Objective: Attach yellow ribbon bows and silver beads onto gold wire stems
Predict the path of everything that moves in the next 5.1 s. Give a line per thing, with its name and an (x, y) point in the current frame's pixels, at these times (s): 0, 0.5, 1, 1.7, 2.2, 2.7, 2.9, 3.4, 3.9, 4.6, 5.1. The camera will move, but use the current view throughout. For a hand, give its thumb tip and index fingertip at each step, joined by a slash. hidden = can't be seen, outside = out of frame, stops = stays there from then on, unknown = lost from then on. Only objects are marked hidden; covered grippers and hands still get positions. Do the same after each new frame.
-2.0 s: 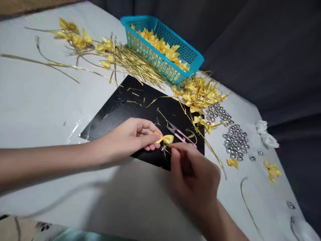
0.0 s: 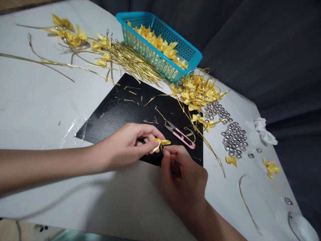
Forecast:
yellow ribbon bow: (161, 143) (163, 141) (161, 142) (161, 146) (161, 143) (160, 146) (162, 139) (166, 135) (172, 140) (172, 142) (166, 139)
left hand: (162, 143)/(165, 145) (164, 147)/(163, 136) (163, 146)/(168, 143) (164, 149)/(166, 150) (163, 145)/(170, 144) (161, 147)/(168, 144) (165, 145)/(162, 132) (157, 139)/(160, 143) (156, 146)/(169, 150) (159, 152)/(166, 158) (165, 141)/(164, 147)
right hand: (167, 154)/(163, 156) (167, 153)/(164, 149) (167, 153)/(161, 152) (165, 155)/(158, 152) (164, 149)/(167, 150) (166, 154)/(160, 157) (170, 151)/(165, 152) (169, 153)/(165, 150) (168, 154)/(165, 148) (164, 153)/(162, 154) (168, 149)/(164, 144)

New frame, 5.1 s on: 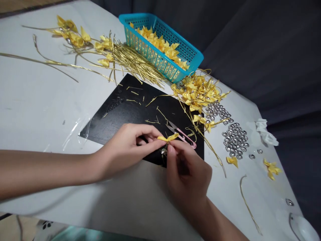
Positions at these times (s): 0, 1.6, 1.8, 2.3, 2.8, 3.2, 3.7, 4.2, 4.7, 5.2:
yellow ribbon bow: (168, 139) (169, 147) (166, 141) (170, 143) (168, 141) stops
gold wire stem with silver bead: (164, 152) (189, 159) (186, 156) (188, 153) (174, 151) (172, 152) (169, 153) (166, 153) (166, 147) (166, 147)
right hand: (170, 148)/(166, 144) (212, 154)/(215, 145) (204, 153)/(200, 150) (207, 138)/(205, 136) (180, 155)/(175, 152) (179, 153)/(173, 151) (178, 153)/(172, 151) (179, 153)/(173, 152) (175, 153)/(170, 149) (173, 152)/(169, 154)

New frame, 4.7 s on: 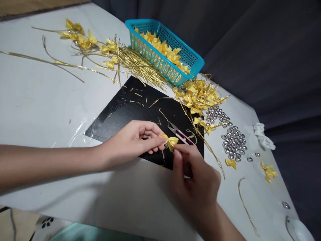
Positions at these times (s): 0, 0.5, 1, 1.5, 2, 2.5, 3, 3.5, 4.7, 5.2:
yellow ribbon bow: (170, 141) (169, 141) (165, 141) (162, 147) (164, 143) (167, 149) (170, 145) (167, 145) (167, 145) (165, 149)
gold wire stem with silver bead: (168, 147) (168, 147) (169, 146) hidden hidden hidden hidden (176, 150) (170, 153) (168, 153)
left hand: (170, 139)/(168, 144) (168, 144)/(167, 146) (169, 146)/(168, 129) (165, 148)/(169, 150) (169, 152)/(168, 145) (165, 146)/(173, 152) (166, 143)/(174, 145) (166, 141)/(172, 143) (165, 142)/(172, 145) (166, 148)/(171, 149)
right hand: (177, 153)/(172, 150) (175, 153)/(171, 154) (175, 152)/(169, 152) (170, 154)/(165, 159) (172, 152)/(165, 150) (170, 155)/(165, 153) (171, 153)/(164, 150) (187, 148)/(185, 140) (176, 152)/(172, 146) (174, 152)/(169, 145)

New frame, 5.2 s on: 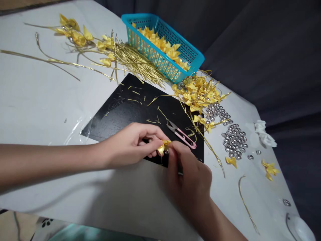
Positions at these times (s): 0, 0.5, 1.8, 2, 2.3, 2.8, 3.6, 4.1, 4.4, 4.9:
yellow ribbon bow: (164, 147) (166, 147) (171, 144) (171, 142) (165, 136) (165, 142) (162, 142) (162, 145) (161, 147) (165, 140)
gold wire stem with silver bead: (167, 152) (170, 156) hidden hidden (172, 151) (180, 152) (172, 151) (174, 153) (174, 150) (174, 145)
left hand: (164, 146)/(170, 148) (166, 144)/(172, 147) (162, 153)/(182, 156) (162, 149)/(179, 149) (166, 134)/(171, 130) (166, 140)/(162, 142) (161, 141)/(155, 149) (161, 142)/(154, 150) (161, 144)/(156, 151) (165, 138)/(161, 140)
right hand: (173, 151)/(168, 144) (176, 149)/(174, 149) (174, 158)/(168, 162) (172, 156)/(162, 155) (189, 144)/(179, 138) (212, 154)/(207, 147) (182, 153)/(173, 152) (186, 146)/(174, 141) (171, 146)/(165, 140) (173, 130)/(169, 143)

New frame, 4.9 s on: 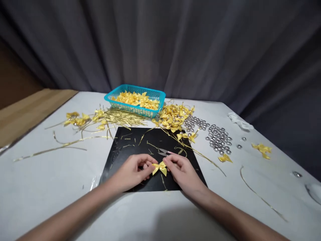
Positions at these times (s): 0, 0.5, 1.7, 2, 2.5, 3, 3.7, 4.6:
yellow ribbon bow: (160, 168) (156, 159) (158, 159) (158, 159) (156, 160) (157, 164) hidden (160, 161)
gold wire stem with silver bead: (167, 169) (167, 165) (163, 164) (161, 163) (160, 164) (160, 169) hidden (164, 177)
left hand: (159, 166)/(158, 168) (159, 159)/(156, 162) (159, 159)/(155, 166) (156, 162)/(156, 167) (156, 164)/(156, 164) (159, 166)/(162, 161) (157, 166)/(163, 161) (157, 168)/(163, 155)
right hand: (162, 157)/(165, 168) (173, 157)/(172, 148) (169, 166)/(162, 168) (167, 169)/(161, 171) (167, 170)/(160, 171) (165, 171)/(161, 175) (161, 164)/(162, 166) (166, 169)/(163, 173)

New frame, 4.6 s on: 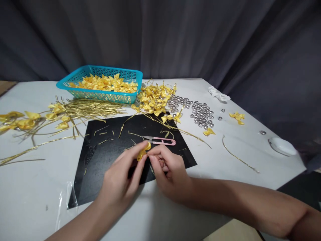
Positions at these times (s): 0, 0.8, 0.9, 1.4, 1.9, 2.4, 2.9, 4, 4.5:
yellow ribbon bow: (143, 151) (146, 153) (145, 153) (145, 156) (145, 154) (144, 153) (145, 152) (148, 156) (142, 149)
left hand: (142, 160)/(146, 143) (143, 163)/(153, 159) (142, 165)/(151, 158) (140, 168)/(153, 159) (138, 168)/(152, 157) (139, 167)/(151, 156) (143, 165)/(150, 153) (138, 164)/(147, 161) (135, 153)/(138, 151)
right hand: (152, 158)/(149, 163) (154, 162)/(147, 169) (153, 161)/(147, 165) (156, 164)/(151, 167) (152, 163)/(150, 162) (154, 161)/(147, 163) (150, 159)/(147, 160) (151, 160)/(147, 162) (146, 162)/(139, 153)

